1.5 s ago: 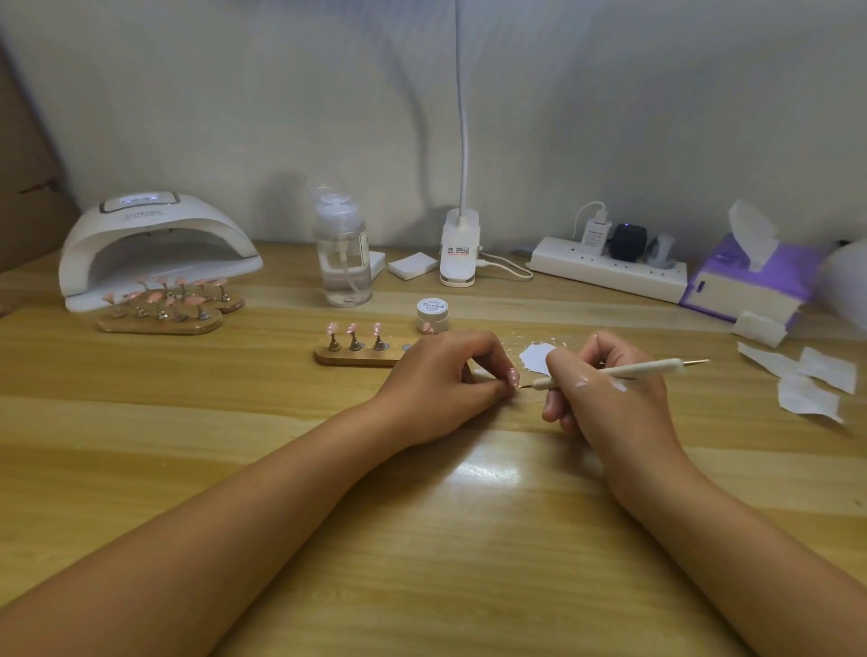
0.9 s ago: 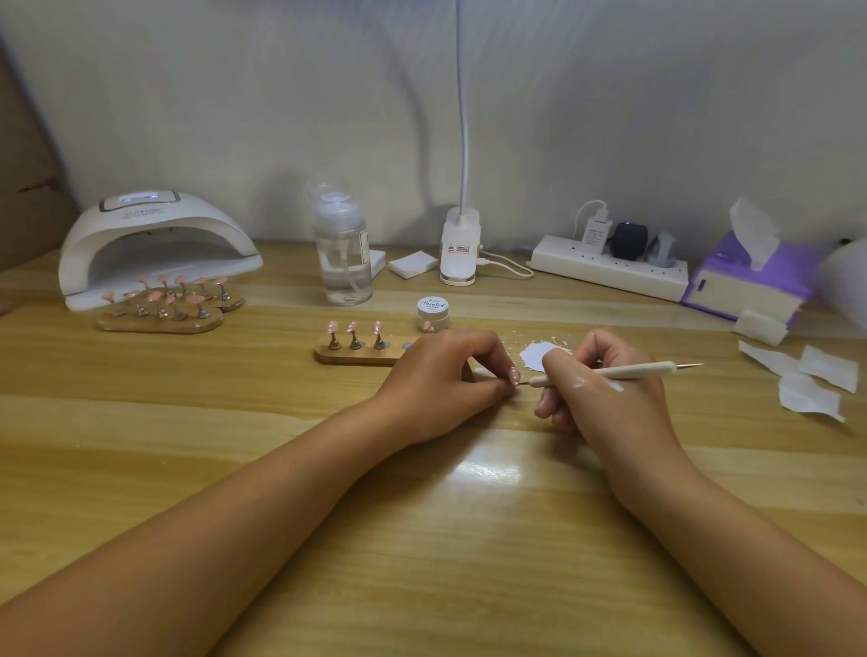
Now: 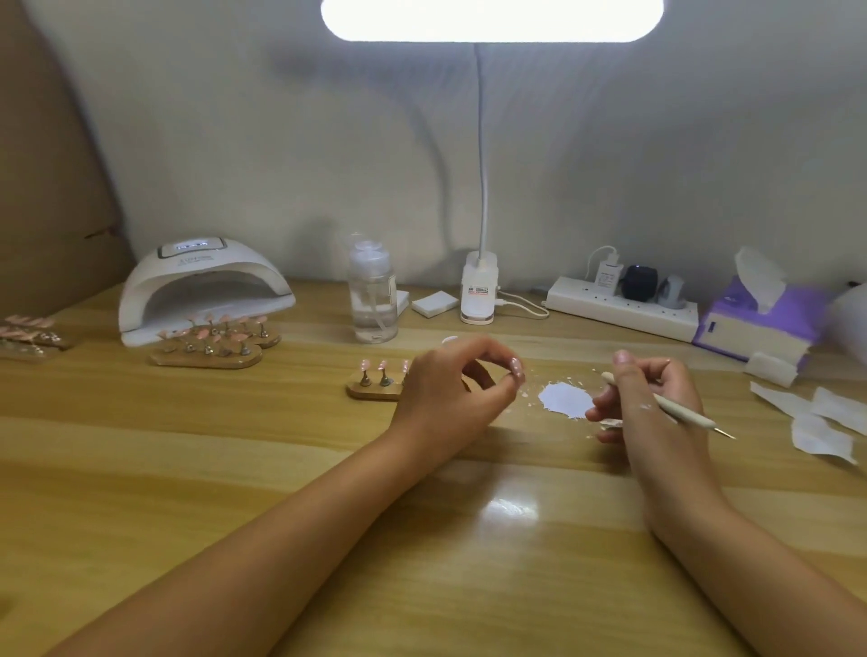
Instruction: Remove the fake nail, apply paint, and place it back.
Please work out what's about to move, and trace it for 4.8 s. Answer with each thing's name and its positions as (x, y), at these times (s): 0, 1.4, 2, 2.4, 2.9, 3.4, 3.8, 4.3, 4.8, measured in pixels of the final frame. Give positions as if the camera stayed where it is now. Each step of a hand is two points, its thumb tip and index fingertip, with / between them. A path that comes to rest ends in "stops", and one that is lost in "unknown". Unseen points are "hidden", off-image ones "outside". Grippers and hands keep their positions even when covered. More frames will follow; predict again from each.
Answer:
white dotting pen: (664, 404) (657, 405) (632, 414) (592, 424) (654, 394) (623, 404) (621, 401) (629, 399) (623, 408)
pink fake nail on metal stand: (516, 370) hidden hidden hidden (430, 371) stops
pink fake nail on metal stand: hidden hidden (531, 392) (533, 390) (530, 397) (531, 408) (532, 408) (535, 411) (536, 414)
left hand: (518, 374)/(519, 372) (462, 375)/(451, 368) (529, 391)/(533, 389) (532, 395)/(535, 384) (527, 402)/(532, 399) (525, 418)/(532, 411) (527, 419)/(533, 410) (529, 420)/(537, 414) (529, 419)/(540, 417)
right hand: (623, 348)/(619, 369) (610, 355)/(602, 376) (580, 359)/(572, 357) (537, 393)/(539, 373) (624, 342)/(600, 348) (584, 385)/(604, 403) (585, 380)/(601, 402) (575, 364)/(590, 380) (564, 394)/(581, 409)

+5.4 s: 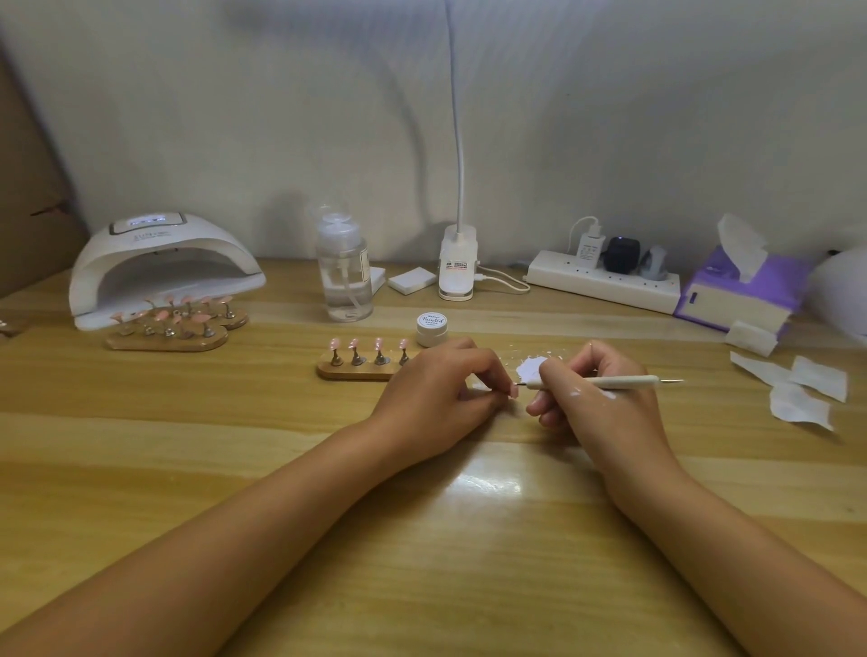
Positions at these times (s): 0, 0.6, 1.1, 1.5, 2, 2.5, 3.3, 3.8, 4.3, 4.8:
white dotting pen: (600, 382) (603, 381) (615, 377) (619, 382) (600, 385) (603, 385) (608, 384) (618, 378) (622, 380) (602, 384)
right hand: (540, 369)/(556, 384) (543, 364)/(561, 380) (567, 362)/(583, 381) (561, 365)/(581, 380) (543, 372)/(568, 386) (544, 371)/(569, 386) (549, 367)/(570, 381) (574, 371)/(589, 383) (566, 365)/(585, 378) (543, 371)/(572, 386)

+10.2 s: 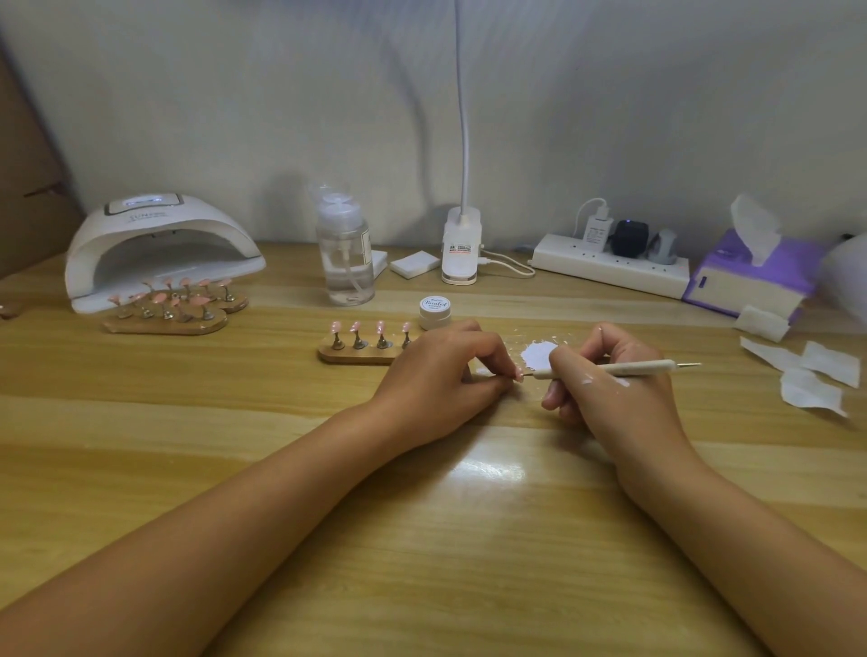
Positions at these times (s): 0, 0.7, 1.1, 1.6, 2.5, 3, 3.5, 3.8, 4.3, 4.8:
white dotting pen: (611, 368) (642, 364) (598, 356) (566, 375) (585, 366) (561, 375) (481, 341) (463, 345) (463, 339) (510, 378)
wooden nail rack: (379, 355) (379, 355) (379, 355) (379, 355) (379, 355) (379, 351) (371, 338) (366, 337) (363, 333) (365, 305)
pink fake nail on metal stand: (406, 332) (406, 332) (406, 332) (406, 332) (406, 332) (406, 332) (411, 338) (412, 340) (410, 340) (421, 319)
pink fake nail on metal stand: (519, 374) (518, 371) (517, 361) (518, 356) (531, 348) (506, 354) (449, 334) (433, 338) (432, 334) (448, 317)
left hand: (509, 382)/(519, 378) (507, 381)/(517, 374) (508, 371)/(515, 367) (510, 368)/(519, 355) (483, 341)/(485, 296) (365, 371)/(366, 316) (363, 362)/(379, 319) (363, 362)/(382, 319) (364, 360)/(380, 319) (372, 347)/(387, 308)
right hand: (551, 359)/(570, 373) (585, 305)/(602, 334) (563, 331)/(552, 330) (513, 371)/(525, 354) (528, 357)/(540, 347) (506, 363)/(517, 353) (447, 342)/(455, 333) (434, 342)/(439, 333) (431, 335)/(434, 317) (524, 393)/(504, 381)

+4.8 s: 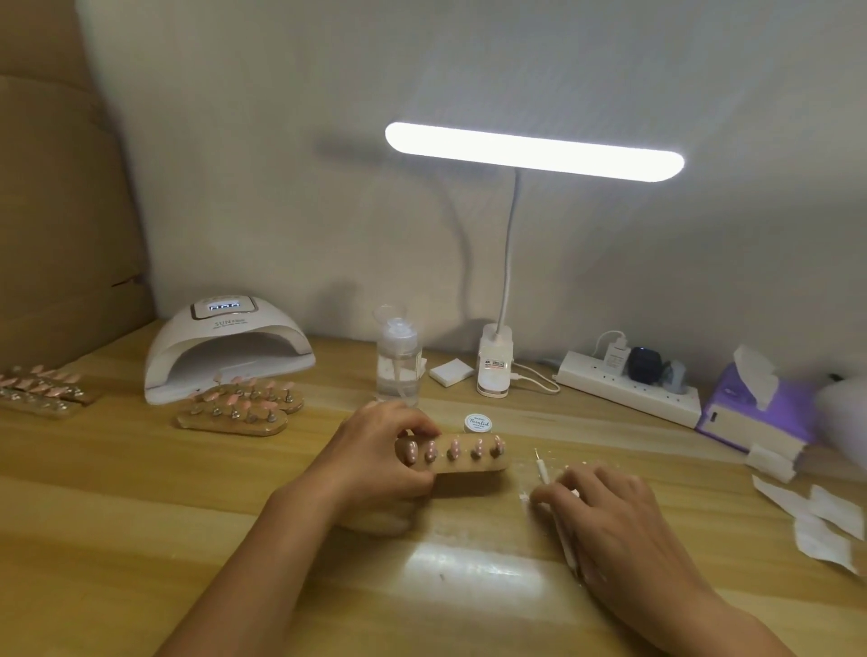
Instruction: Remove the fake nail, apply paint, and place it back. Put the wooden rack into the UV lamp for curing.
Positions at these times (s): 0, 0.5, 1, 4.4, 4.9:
wooden nail rack: (454, 458) (508, 454) (721, 500) outside outside
pink fake nail on metal stand: (477, 448) (530, 450) (730, 502) hidden hidden
pink fake nail on metal stand: (499, 446) (553, 447) (760, 517) hidden hidden
left hand: (431, 469)/(441, 430) (476, 469)/(495, 423) (630, 508)/(641, 415) (863, 585)/(850, 580) (661, 418)/(645, 414)
right hand: (566, 525)/(548, 512) (539, 479)/(537, 421) (732, 546)/(733, 503) outside (642, 506)/(658, 522)

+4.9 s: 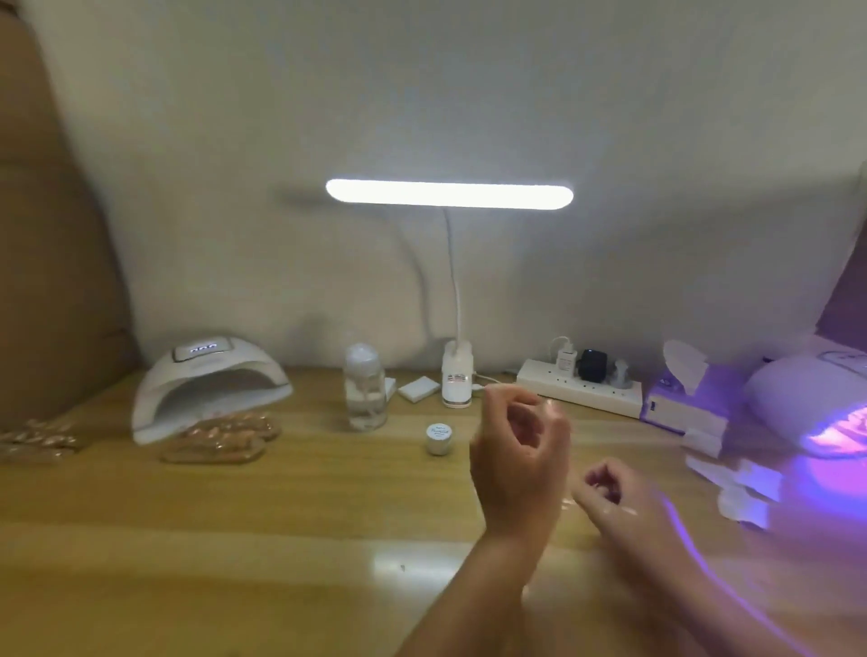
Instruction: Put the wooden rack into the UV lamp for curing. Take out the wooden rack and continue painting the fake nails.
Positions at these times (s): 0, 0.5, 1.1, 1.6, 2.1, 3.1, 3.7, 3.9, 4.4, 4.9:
wooden nail rack: (213, 451) (213, 451) (235, 474) (432, 525) (428, 527) (432, 537) (405, 507) (374, 503) (371, 527) (371, 527)
pink fake nail on metal stand: hidden hidden (287, 452) (479, 518) (481, 523) (473, 522) (489, 517) (488, 516) (497, 506) (506, 497)
left hand: (556, 406)/(544, 405) (178, 483)/(115, 468) (224, 495)/(208, 467) (408, 536)/(407, 490) (406, 540)/(405, 486) (422, 549)/(418, 490) (389, 519)/(381, 471) (363, 500)/(345, 466) (452, 509)/(457, 485) (502, 501)/(514, 493)
right hand: (571, 489)/(584, 500) (490, 528)/(517, 531) (501, 511)/(520, 519) (480, 529)/(467, 514) (478, 525)/(489, 541) (463, 527)/(478, 537) (486, 519)/(484, 519) (489, 522)/(486, 525) (491, 514)/(507, 503) (500, 504)/(530, 497)

